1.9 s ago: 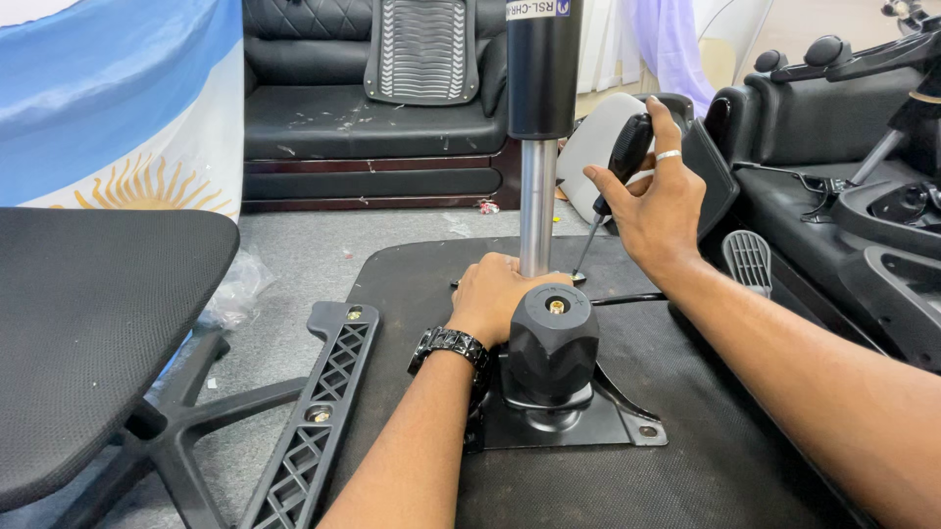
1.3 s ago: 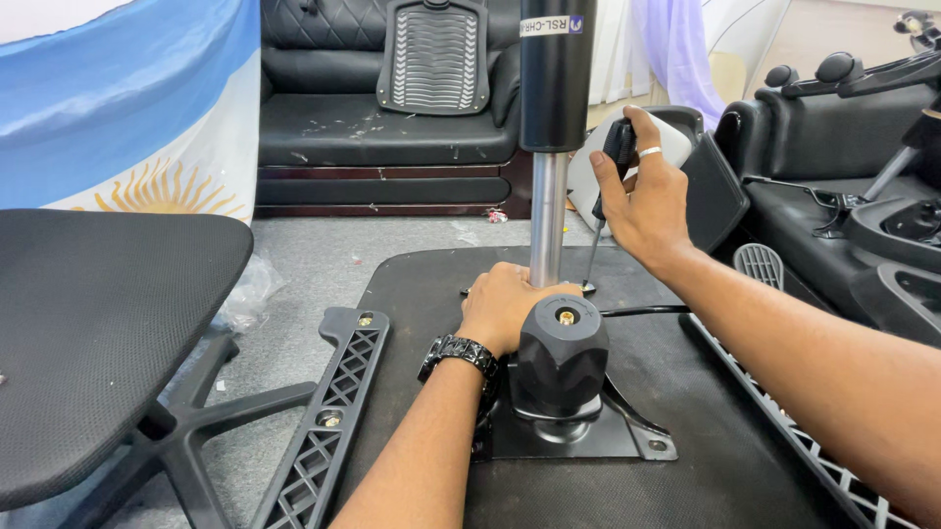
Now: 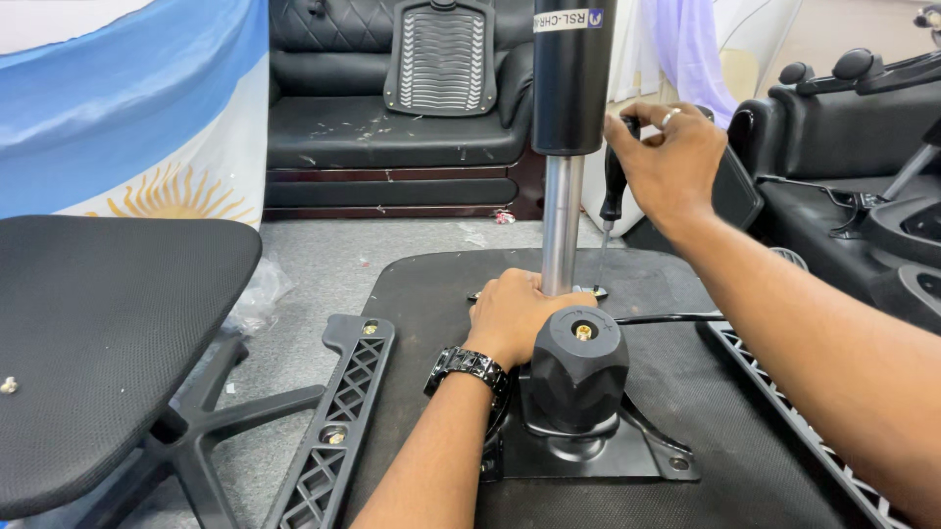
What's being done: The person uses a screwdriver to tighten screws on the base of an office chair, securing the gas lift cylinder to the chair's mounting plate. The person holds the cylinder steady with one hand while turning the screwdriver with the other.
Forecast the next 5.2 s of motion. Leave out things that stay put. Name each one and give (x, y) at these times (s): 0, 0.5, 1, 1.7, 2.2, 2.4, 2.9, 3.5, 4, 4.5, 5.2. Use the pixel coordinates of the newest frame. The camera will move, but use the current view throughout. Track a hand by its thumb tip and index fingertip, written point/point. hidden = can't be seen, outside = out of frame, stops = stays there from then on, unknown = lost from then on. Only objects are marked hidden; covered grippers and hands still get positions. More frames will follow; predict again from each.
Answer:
black-handled screwdriver: (613, 197) (633, 195) (620, 199) (632, 196) (614, 204) (618, 202) (616, 194) (616, 206) (628, 193) (623, 207) (624, 191)
right hand: (609, 123)/(634, 107) (651, 106)/(645, 126) (626, 109)/(632, 136) (650, 100)/(639, 121) (644, 83)/(630, 133) (645, 85)/(632, 132) (614, 91)/(628, 128) (643, 81)/(636, 128) (643, 92)/(637, 119) (664, 84)/(664, 118) (635, 108)/(638, 129)

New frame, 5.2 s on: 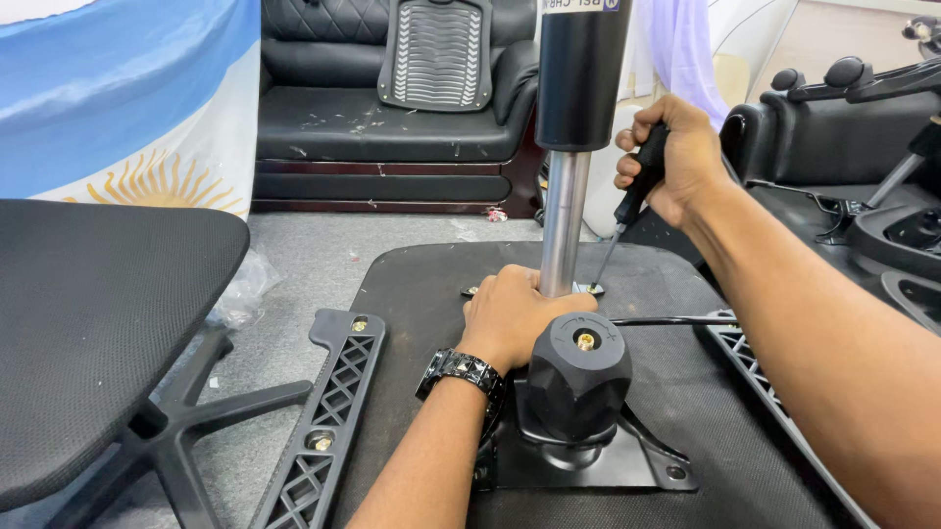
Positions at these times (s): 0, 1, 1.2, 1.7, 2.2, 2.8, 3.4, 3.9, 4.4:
black-handled screwdriver: (634, 198) (611, 206) (612, 205) (623, 206) stops
right hand: (649, 113)/(652, 135) (625, 91)/(629, 133) (608, 120)/(621, 113) (622, 142)/(650, 118) (629, 149)/(657, 127) (631, 141)/(652, 118) (627, 138)/(646, 118) (621, 136)/(639, 117) (634, 128)/(640, 109)

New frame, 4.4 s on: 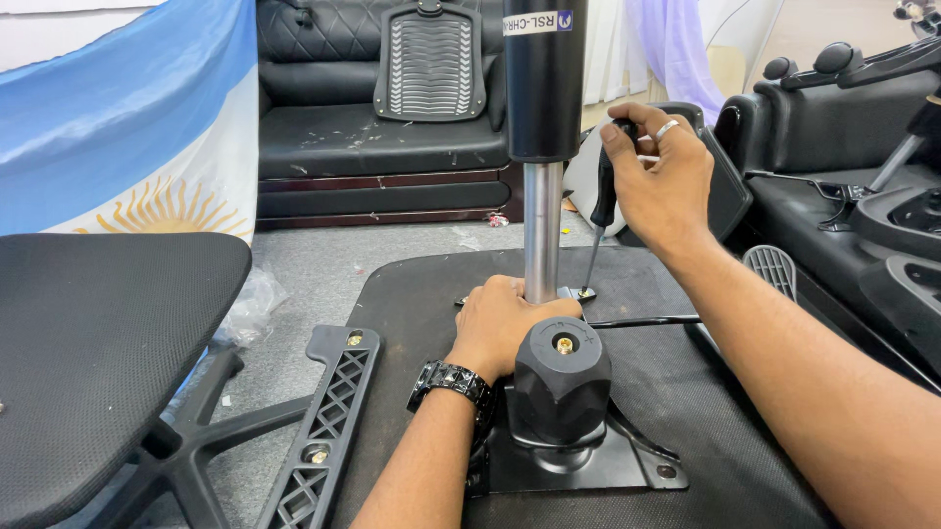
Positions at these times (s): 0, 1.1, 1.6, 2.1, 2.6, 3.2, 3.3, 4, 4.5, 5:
right hand: (608, 127)/(613, 108) (626, 122)/(627, 111) (609, 133)/(614, 120) (612, 132)/(621, 115) (611, 135)/(623, 117) (605, 146)/(614, 119) (606, 150)/(613, 119) (584, 154)/(592, 126) (573, 158)/(592, 123) (616, 140)/(619, 110)

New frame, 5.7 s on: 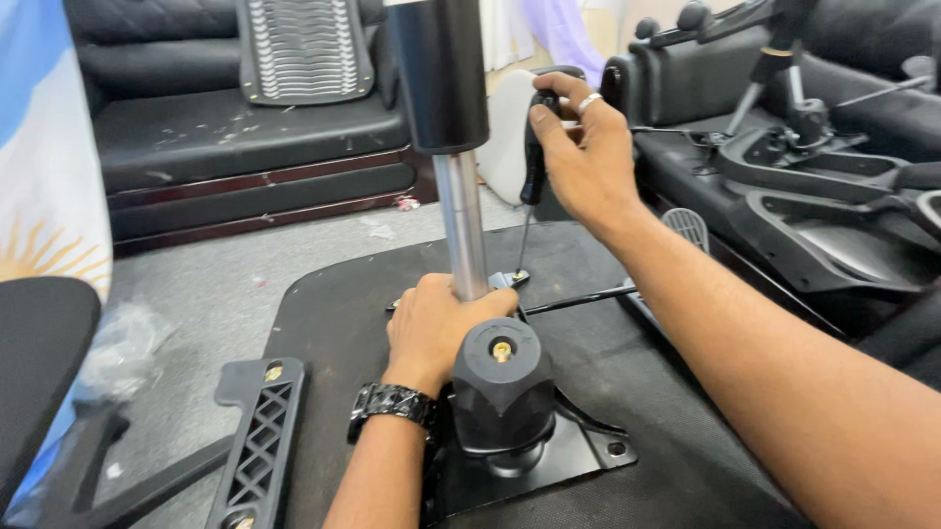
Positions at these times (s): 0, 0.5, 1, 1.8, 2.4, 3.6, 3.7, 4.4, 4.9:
black-handled screwdriver: (532, 181) (554, 174) (566, 177) (564, 172) (553, 171) (549, 173) (545, 175) (525, 173) (535, 175)
left hand: (508, 299)/(490, 310) (512, 296)/(501, 299) (515, 295)/(509, 300) (511, 292)/(500, 301) (510, 291)/(499, 298) (508, 299)/(474, 317) (506, 300)/(471, 315) (514, 302)/(479, 303) (515, 300)/(483, 301)
right hand: (535, 114)/(534, 83) (557, 115)/(559, 79) (556, 121)/(577, 77) (583, 112)/(583, 72) (555, 111)/(558, 76) (560, 106)/(565, 66) (560, 109)/(565, 71) (534, 108)/(527, 66) (542, 111)/(539, 69)

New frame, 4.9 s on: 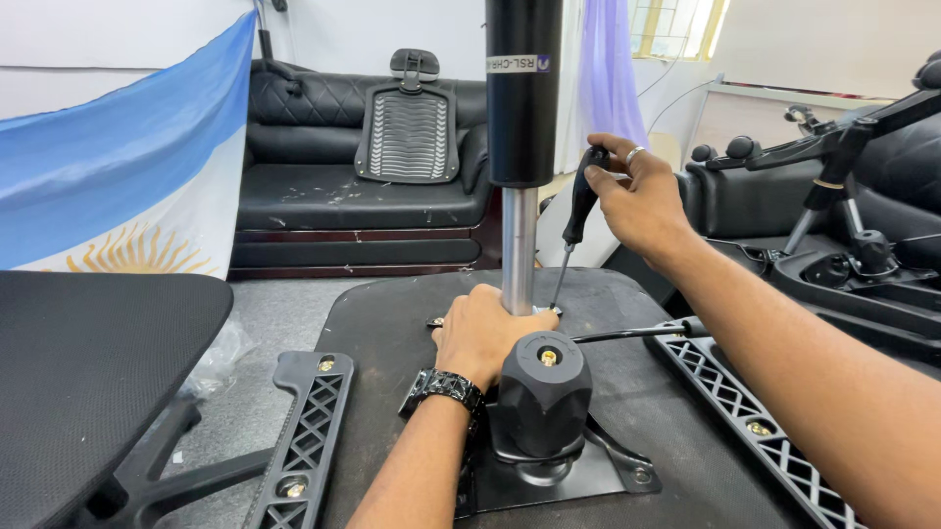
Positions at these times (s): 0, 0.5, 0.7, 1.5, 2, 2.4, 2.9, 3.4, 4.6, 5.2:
left hand: (551, 319)/(521, 321) (553, 324)/(530, 328) (554, 324)/(527, 332) (555, 327)/(537, 339) (555, 327)/(533, 346) (554, 330)/(531, 341) (555, 329)/(537, 336) stops
right hand: (589, 170)/(590, 138) (570, 169)/(575, 135) (582, 172)/(584, 141) (583, 165)/(594, 143) (588, 172)/(597, 153) (613, 161)/(601, 148) (612, 160)/(602, 142) (587, 165)/(590, 150) (589, 166)/(596, 146) (595, 154)/(604, 138)

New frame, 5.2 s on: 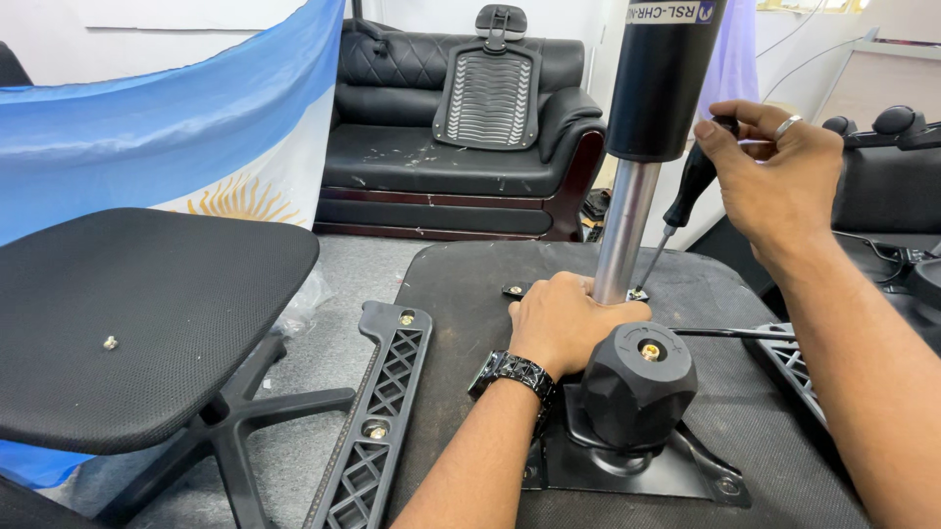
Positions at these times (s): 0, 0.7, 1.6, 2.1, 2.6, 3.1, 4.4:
right hand: (703, 127)/(715, 109) (696, 123)/(719, 109) (713, 115)/(700, 106) (724, 125)/(716, 109) (679, 136)/(683, 116) (693, 136)/(709, 107) (719, 124)/(711, 102)

